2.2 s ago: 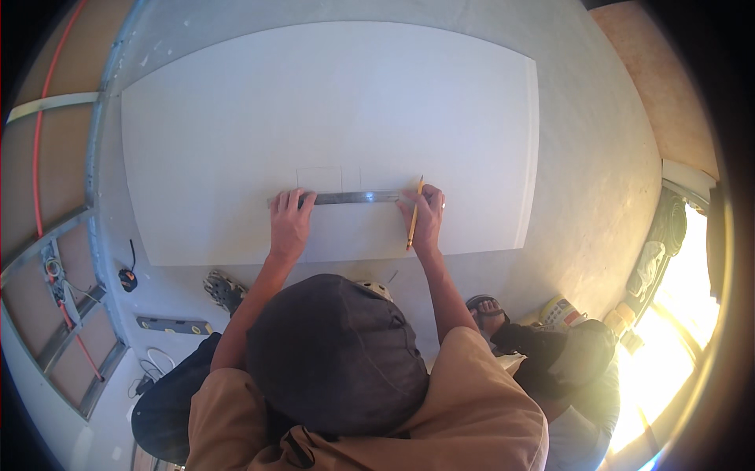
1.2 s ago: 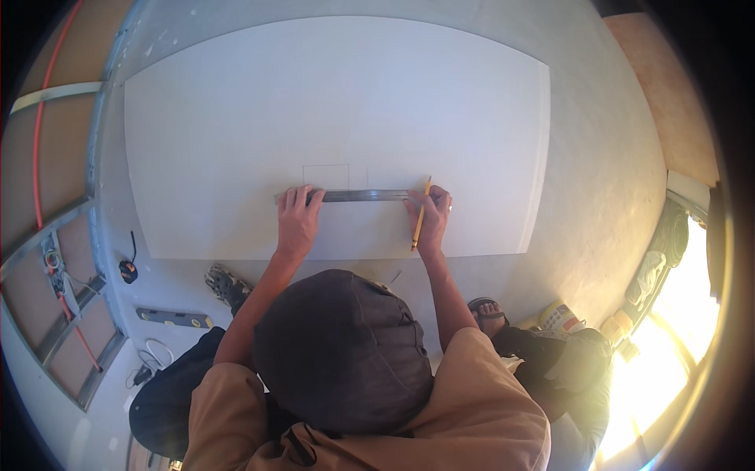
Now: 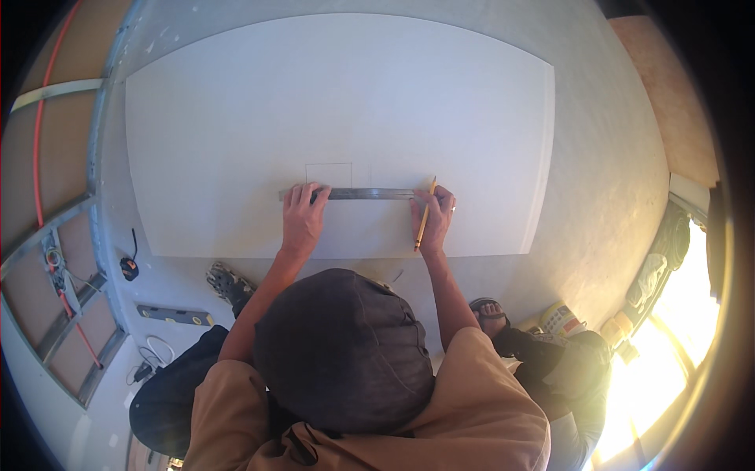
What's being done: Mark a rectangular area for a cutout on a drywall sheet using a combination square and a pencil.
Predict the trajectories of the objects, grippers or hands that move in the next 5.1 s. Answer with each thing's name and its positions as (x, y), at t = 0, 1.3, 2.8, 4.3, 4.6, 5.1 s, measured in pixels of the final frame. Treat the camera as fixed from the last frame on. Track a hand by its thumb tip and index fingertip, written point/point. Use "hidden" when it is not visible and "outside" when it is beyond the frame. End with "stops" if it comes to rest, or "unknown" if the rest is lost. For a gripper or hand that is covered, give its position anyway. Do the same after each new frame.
yellow pencil: (425, 214) (442, 221) (447, 218) (416, 212) stops
left hand: (323, 201)/(328, 188) (322, 203)/(339, 188) stops

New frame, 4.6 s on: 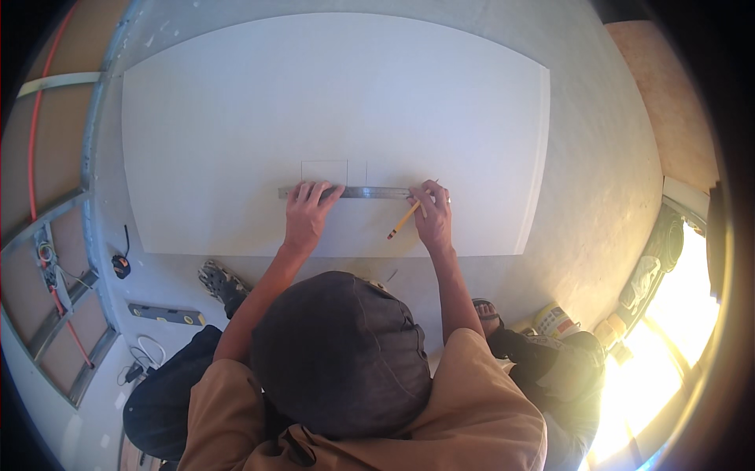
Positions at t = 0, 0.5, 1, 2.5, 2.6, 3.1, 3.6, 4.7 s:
metal combination square: (347, 192) (348, 192) (348, 192) (308, 140) (306, 141) (396, 146) (382, 152) (377, 152)
yellow pencil: (412, 211) (413, 211) (454, 186) (420, 217) (413, 198) (468, 175) (438, 165) (434, 168)
left hand: (322, 204)/(339, 187) (322, 204)/(339, 187) (325, 205)/(340, 186) (278, 151)/(291, 134) (280, 151)/(294, 135) (350, 193)/(369, 141) (353, 195)/(357, 145) (349, 193)/(355, 146)
right hand: (411, 202)/(412, 190) (411, 202)/(412, 191) (427, 182)/(423, 182) (416, 196)/(424, 177) (404, 175)/(412, 150) (455, 163)/(450, 150) (436, 158)/(430, 141) (432, 158)/(428, 150)

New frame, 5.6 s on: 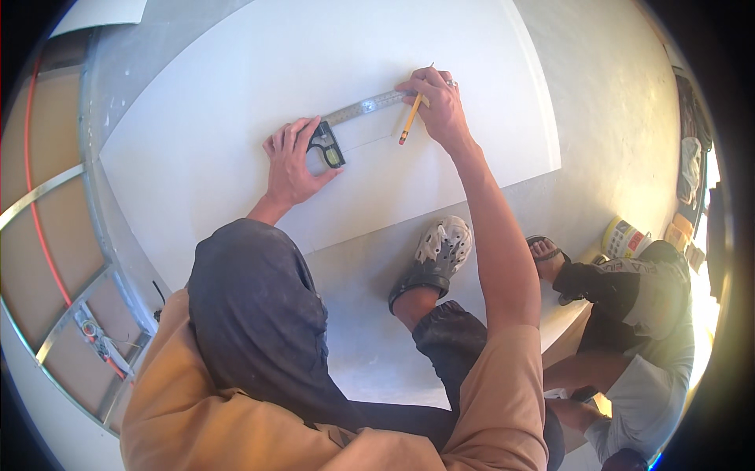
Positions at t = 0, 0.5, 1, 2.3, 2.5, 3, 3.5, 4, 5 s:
metal combination square: (347, 114) (346, 116) (345, 116) (358, 109) (357, 111) (354, 112) (358, 111) (355, 110) (372, 118)
yellow pencil: (415, 107) (415, 108) (417, 108) (376, 154) (372, 149) (361, 141) (411, 116) (429, 108) (384, 185)
right hand: (408, 99)/(400, 90) (408, 101)/(400, 91) (409, 101)/(402, 91) (350, 136)/(351, 136) (348, 135)/(351, 136) (341, 130)/(341, 131) (382, 115)/(384, 114) (405, 108)/(404, 105) (394, 186)/(399, 168)

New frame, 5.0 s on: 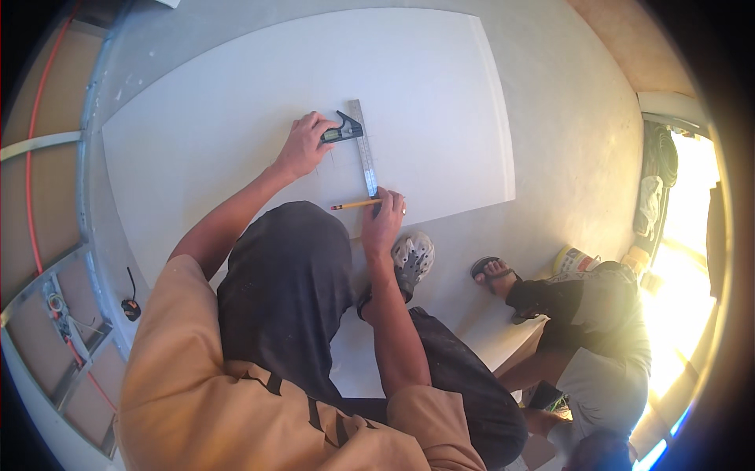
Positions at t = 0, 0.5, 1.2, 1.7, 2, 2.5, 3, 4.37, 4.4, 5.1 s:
metal combination square: (362, 144) (325, 160) (371, 147) (364, 149) (366, 149) (365, 148) (366, 151) (317, 159) (314, 159) (308, 161)
yellow pencil: (363, 203) (359, 195) (370, 207) (366, 205) (366, 204) (364, 206) (365, 208) (382, 157) stops
left hand: (332, 147)/(338, 124) (340, 123)/(319, 111) (368, 117)/(367, 112) (353, 146)/(361, 117) (355, 144)/(367, 124) (360, 153)/(367, 126) (363, 158)/(366, 126) (291, 181)/(272, 155) (288, 182)/(267, 157) (291, 184)/(262, 166)
right hand: (372, 204)/(378, 189) (363, 193)/(365, 176) (384, 203)/(387, 188) (376, 207)/(380, 189) (375, 205)/(382, 188) (375, 206)/(381, 189) (374, 206)/(381, 190) (390, 163)/(399, 147) (385, 161)/(393, 146) (383, 158)/(378, 145)

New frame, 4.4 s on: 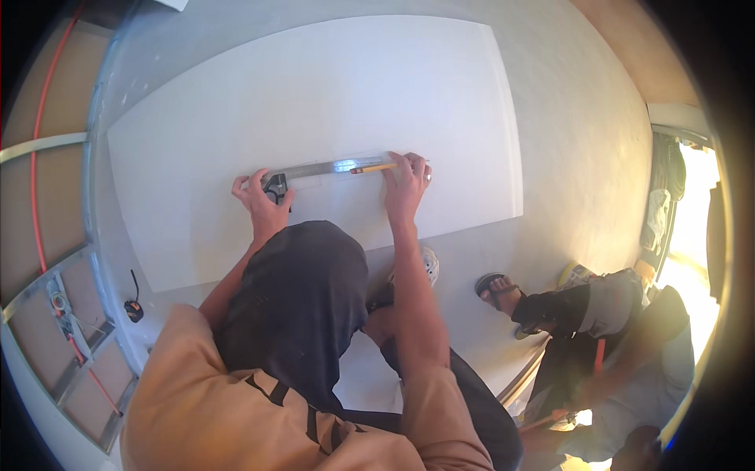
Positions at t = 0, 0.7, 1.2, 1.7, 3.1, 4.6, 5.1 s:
metal combination square: (316, 170) (311, 171) (311, 171) (320, 168) (325, 166) (366, 145) (367, 146)
yellow pencil: (383, 167) (382, 167) (382, 166) (380, 166) (417, 158) (368, 219) (368, 221)
left hand: (291, 192)/(269, 167) (293, 194)/(263, 175) (294, 193)/(263, 174) (333, 174)/(333, 157) (332, 170)/(332, 160) (370, 173)/(369, 131) (371, 173)/(370, 130)
right hand: (389, 173)/(397, 157) (387, 170)/(382, 157) (386, 168)/(382, 156) (385, 169)/(380, 157) (385, 150)/(390, 153) (373, 207)/(382, 194) (373, 209)/(382, 196)

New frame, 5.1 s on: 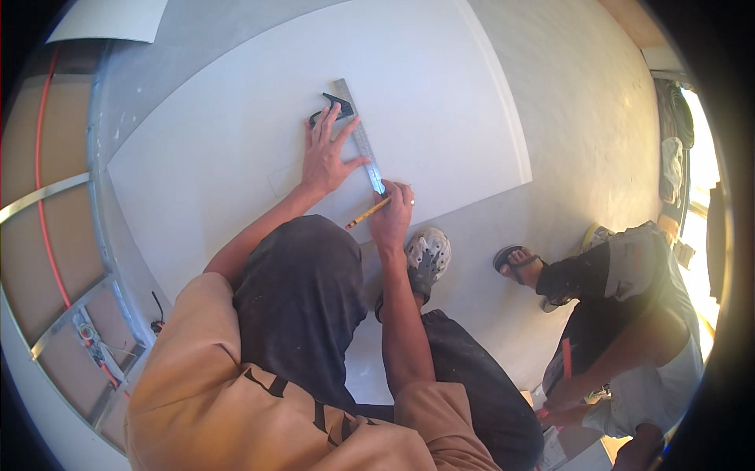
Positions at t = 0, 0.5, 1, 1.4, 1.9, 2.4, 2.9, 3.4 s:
metal combination square: (359, 134) (359, 135) (359, 135) (359, 136) (362, 139) (362, 138) (364, 137) (376, 133)
yellow pencil: (373, 210) (373, 211) (373, 210) (414, 177) (402, 155) (409, 171) (403, 151) (459, 127)
left hand: (368, 161)/(359, 117) (369, 162)/(358, 119) (368, 161)/(357, 118) (367, 161)/(355, 118) (367, 161)/(357, 119) (371, 161)/(358, 118) (371, 161)/(360, 119) (356, 135)/(363, 111)
right hand: (377, 197)/(383, 182) (376, 198)/(383, 182) (377, 198)/(383, 182) (396, 154)/(391, 150) (379, 138)/(380, 142) (386, 157)/(392, 164) (381, 139)/(384, 145) (435, 103)/(427, 101)

